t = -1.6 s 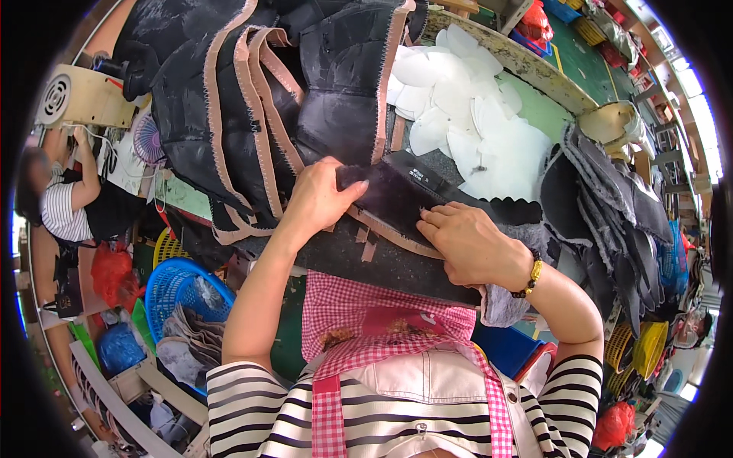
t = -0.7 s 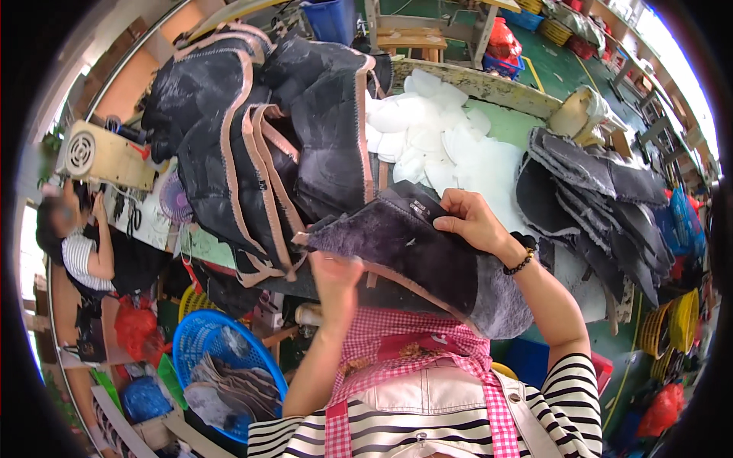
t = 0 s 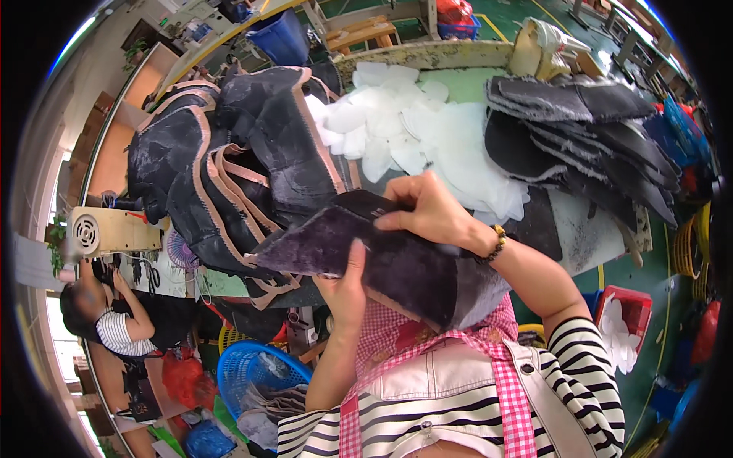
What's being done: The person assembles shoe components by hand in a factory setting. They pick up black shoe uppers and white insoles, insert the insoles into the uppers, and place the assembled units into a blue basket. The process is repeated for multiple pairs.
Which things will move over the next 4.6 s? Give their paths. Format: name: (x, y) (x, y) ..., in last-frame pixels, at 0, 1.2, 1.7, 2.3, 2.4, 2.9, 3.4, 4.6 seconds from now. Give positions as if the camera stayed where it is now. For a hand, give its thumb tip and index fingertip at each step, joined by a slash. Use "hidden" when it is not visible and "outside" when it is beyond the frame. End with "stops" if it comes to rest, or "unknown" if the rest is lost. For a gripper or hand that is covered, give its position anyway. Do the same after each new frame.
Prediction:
black shoe upper with tan trim and fur lining: (395, 261) (397, 288) (396, 291) (385, 223) (391, 227) (418, 266) (449, 338) (484, 343)
left hand: (359, 241)/(342, 226) (373, 254)/(368, 248) (374, 264)/(362, 247) (326, 197)/(330, 196) (330, 186)/(331, 188) (407, 271)/(384, 230) (423, 344)/(380, 330) (444, 359)/(429, 323)
right hand: (377, 218)/(388, 217) (325, 273)/(309, 253) (307, 276)/(296, 253) (410, 279)/(393, 240) (428, 287)/(405, 257) (481, 254)/(446, 240) (449, 315)/(461, 288) (455, 339)/(432, 292)

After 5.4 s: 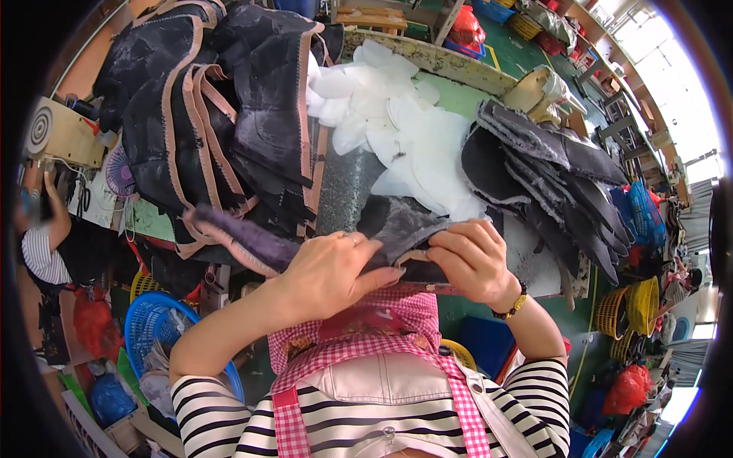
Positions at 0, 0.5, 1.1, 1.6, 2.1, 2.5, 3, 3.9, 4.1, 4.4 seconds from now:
black shoe upper with tan trim and fur lining: (395, 240) (391, 264) (382, 266) (384, 265) (381, 285) (383, 288) (380, 273) (426, 313) (427, 316) (440, 335)
left hand: (396, 278)/(376, 243) (387, 268)/(388, 259) (385, 248)/(382, 244) (385, 247)/(382, 242) (398, 271)/(409, 255) (404, 267)/(405, 267) (398, 245)/(396, 244) (344, 348)/(338, 325) (349, 352)/(348, 328) (343, 358)/(348, 336)
right hand: (441, 267)/(434, 248) (437, 272)/(425, 251) (426, 267)/(414, 248) (429, 266)/(413, 237) (433, 260)/(420, 243) (435, 264)/(421, 249) (435, 291)/(430, 269) (442, 280)/(427, 250) (435, 297)/(420, 264) (403, 333)/(420, 316)

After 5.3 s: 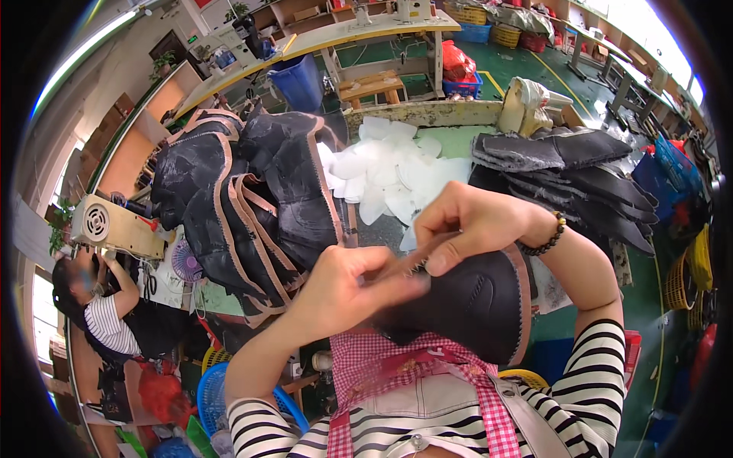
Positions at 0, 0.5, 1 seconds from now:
black shoe upper with tan trim and fur lining: (458, 298) (431, 251) (391, 226)
left hand: (410, 275)/(390, 288) (370, 218)/(369, 239) (311, 203)/(331, 199)
right hand: (433, 270)/(439, 257) (476, 205)/(453, 202) (487, 297)/(432, 256)

